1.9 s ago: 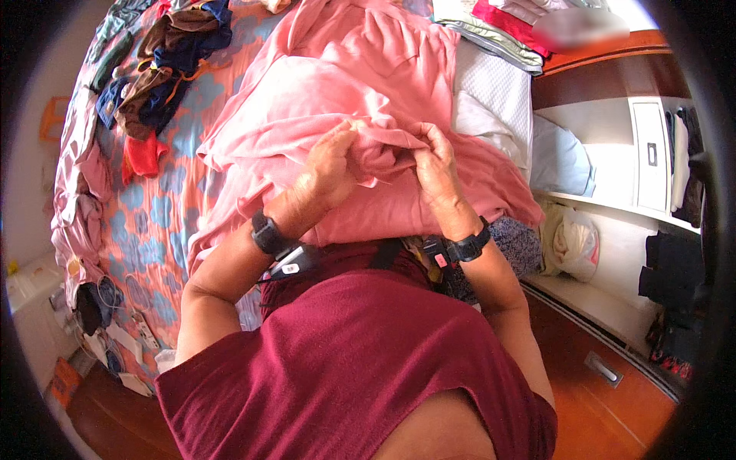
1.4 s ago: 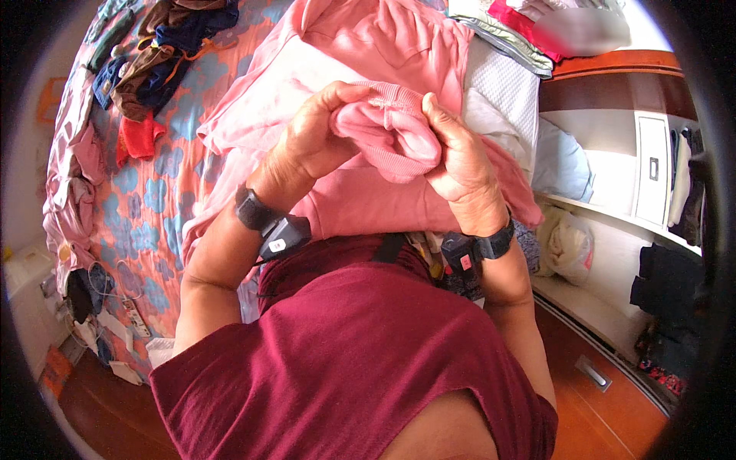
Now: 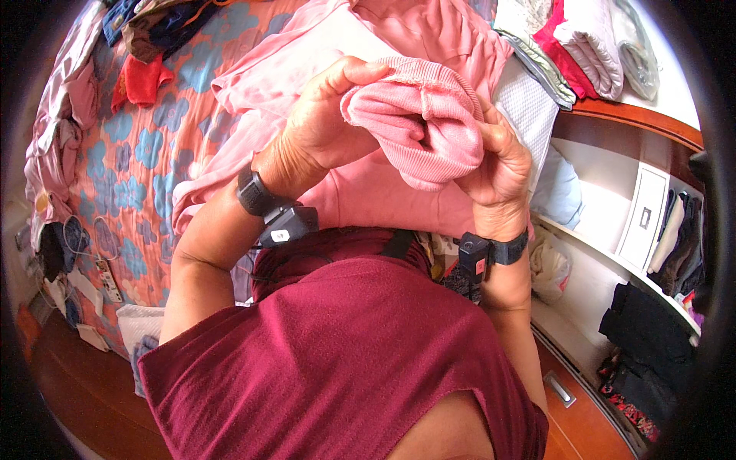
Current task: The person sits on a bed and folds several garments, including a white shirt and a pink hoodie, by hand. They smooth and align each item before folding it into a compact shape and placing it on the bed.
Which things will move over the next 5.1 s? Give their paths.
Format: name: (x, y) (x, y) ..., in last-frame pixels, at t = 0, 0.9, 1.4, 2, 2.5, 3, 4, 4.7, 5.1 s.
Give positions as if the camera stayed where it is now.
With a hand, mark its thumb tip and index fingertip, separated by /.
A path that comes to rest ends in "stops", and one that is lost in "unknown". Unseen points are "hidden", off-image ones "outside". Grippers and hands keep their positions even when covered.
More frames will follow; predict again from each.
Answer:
pink hoodie: (368, 98) (371, 92) (371, 106) (363, 102) (354, 101) (358, 103) (350, 104) (385, 108) (405, 110)
left hand: (371, 59)/(422, 74) (434, 201)/(448, 193) (236, 79)/(224, 66) (205, 59)/(204, 58) (192, 73)/(197, 76) (219, 83)/(218, 79) (189, 85)/(197, 76) (347, 173)/(380, 131) (343, 166)/(380, 129)
right hand: (486, 126)/(438, 74) (503, 162)/(493, 150) (464, 160)/(450, 154) (466, 168)/(469, 155) (430, 193)/(434, 170) (451, 171)/(450, 159) (467, 206)/(472, 196) (505, 219)/(529, 220) (508, 228)/(521, 226)

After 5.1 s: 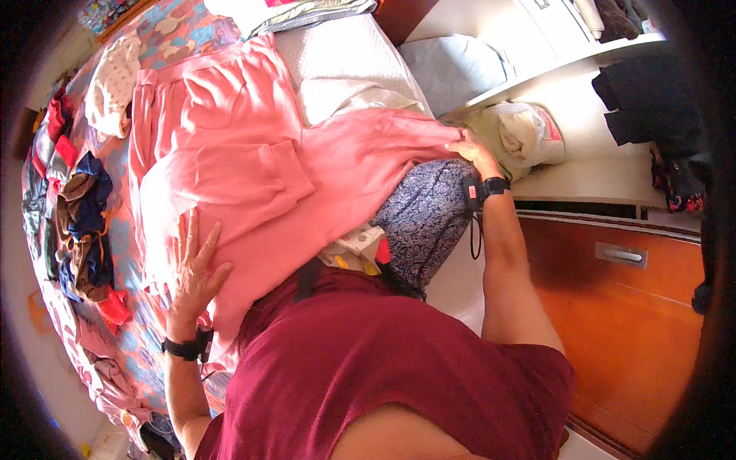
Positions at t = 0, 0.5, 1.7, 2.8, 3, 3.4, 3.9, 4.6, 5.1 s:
pink hoodie: (241, 178) (233, 182) (225, 183) (206, 189) (202, 185) (211, 185) (227, 172) (230, 175) (209, 174)
left hand: (227, 267)/(219, 224) (233, 264)/(218, 222) (236, 262)/(224, 223) (248, 283)/(253, 258) (248, 282)/(252, 256) (144, 179)/(144, 169) (137, 128)/(135, 132) (150, 112)/(144, 101) (112, 107)/(116, 106)
right hand: (445, 147)/(460, 131) (461, 121)/(464, 119) (516, 131)/(519, 122) (515, 104)/(517, 92) (483, 113)/(480, 99) (418, 206)/(413, 193) (427, 211)/(434, 205) (425, 200)/(436, 201) (419, 194)/(429, 196)

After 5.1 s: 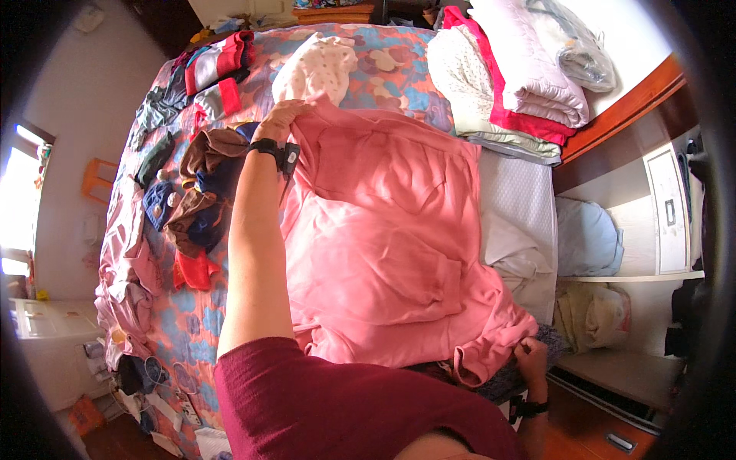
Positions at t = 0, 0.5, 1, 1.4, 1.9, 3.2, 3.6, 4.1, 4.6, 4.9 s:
pink hoodie: (382, 244) (382, 243) (379, 247) (384, 243) (397, 249) (395, 262) (398, 279) (372, 265) (384, 292) (386, 287)
left hand: (309, 103)/(312, 104) (317, 76)/(314, 80) (302, 85)/(299, 81) (442, 148)/(443, 138) (465, 151)/(462, 142) (459, 153)/(465, 143) (490, 187)/(494, 168) (488, 240)/(501, 220) (467, 285)/(488, 254) (458, 299)/(479, 244)
right hand: (517, 345)/(523, 350) (516, 346)/(521, 350) (514, 346)/(519, 351) (514, 345)/(516, 349) (518, 341)/(520, 344) (520, 334)/(519, 335) (508, 260)/(520, 243) (480, 237)/(478, 228) (471, 282)/(475, 271) (485, 262)/(469, 255)

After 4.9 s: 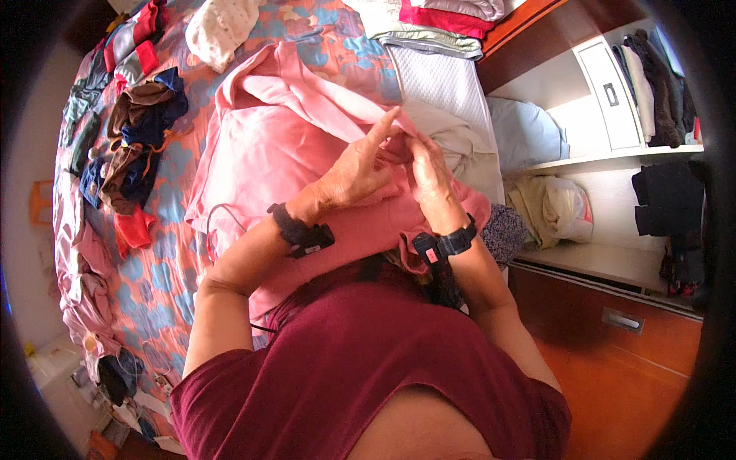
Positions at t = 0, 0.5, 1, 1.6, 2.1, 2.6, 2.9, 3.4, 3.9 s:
pink hoodie: (311, 172) (294, 173) (290, 170) (312, 170) (315, 158) (310, 156) (316, 162) (323, 193) (322, 195)
left hand: (388, 169)/(396, 106) (353, 144)/(355, 130) (357, 151)/(356, 140) (327, 106)/(332, 96) (295, 56)/(277, 49) (252, 30)/(262, 27) (234, 66)/(254, 64) (250, 116)/(272, 109) (261, 148)/(273, 148)
right hand: (409, 130)/(392, 128) (413, 105)/(389, 103) (415, 102)/(385, 97) (418, 121)/(395, 112) (389, 155)/(389, 152) (437, 127)/(432, 123) (549, 124)/(536, 115) (524, 125)/(509, 117) (507, 131)/(504, 117)

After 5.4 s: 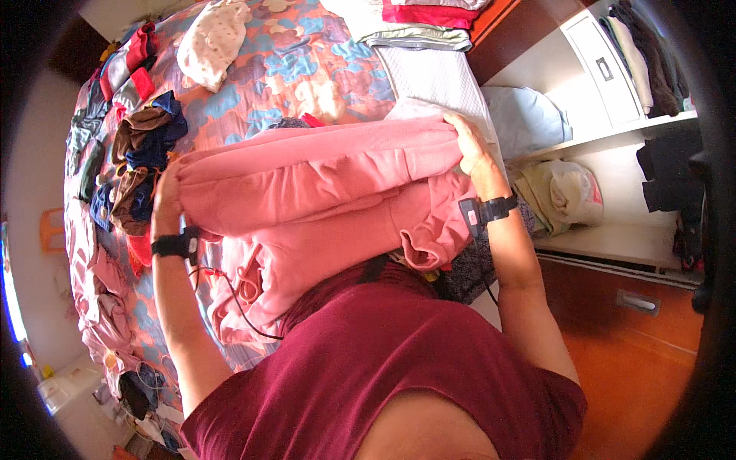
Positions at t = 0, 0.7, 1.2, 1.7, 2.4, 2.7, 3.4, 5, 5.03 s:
pink hoodie: (328, 213) (328, 211) (329, 211) (324, 216) (312, 209) (297, 165) (303, 132) (286, 174) (286, 174)
left hand: (177, 156)/(190, 153) (185, 181)/(190, 172) (197, 169)/(204, 162) (197, 166)/(202, 159) (191, 144)/(192, 135) (153, 70)/(155, 60) unknown
right hand: (449, 113)/(439, 115) (446, 122)/(437, 120) (433, 139)/(430, 131) (430, 128)/(438, 125) (483, 101)/(477, 97) (544, 75)/(535, 66) (576, 41)/(570, 25) (459, 206)/(456, 176) (452, 218)/(445, 188)

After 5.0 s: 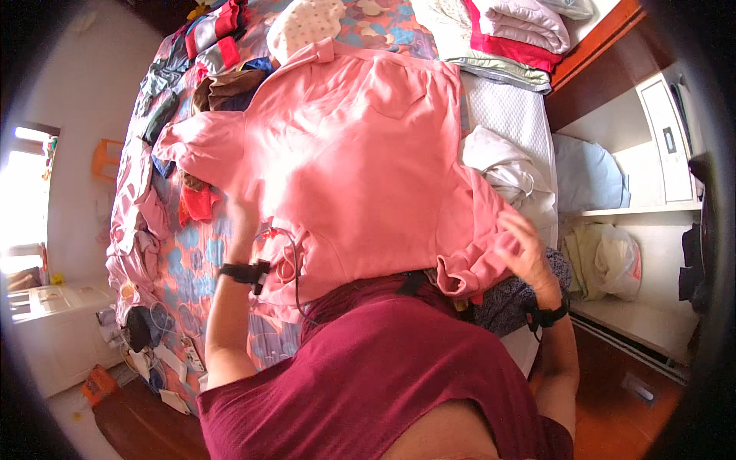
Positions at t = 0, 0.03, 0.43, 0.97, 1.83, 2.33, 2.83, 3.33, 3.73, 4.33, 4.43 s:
pink hoodie: (351, 172) (351, 172) (360, 171) (358, 170) (370, 163) (373, 172) (380, 168) stops
left hand: (244, 184)/(237, 172) (268, 188)/(259, 173) (316, 198)/(293, 175) (316, 198)/(294, 175) (308, 193)/(288, 173) (309, 193)/(289, 173) (307, 192)/(287, 173) (305, 192)/(285, 172) (307, 192)/(288, 173) stops
right hand: (504, 246)/(509, 216) (495, 256)/(495, 225) (486, 273)/(483, 266) (620, 240)/(620, 233) (549, 227)/(551, 230) (590, 224)/(583, 215) (601, 239)/(599, 230) (579, 252)/(579, 245) (506, 231)/(502, 217) (468, 209)/(472, 173) (452, 192)/(462, 161)

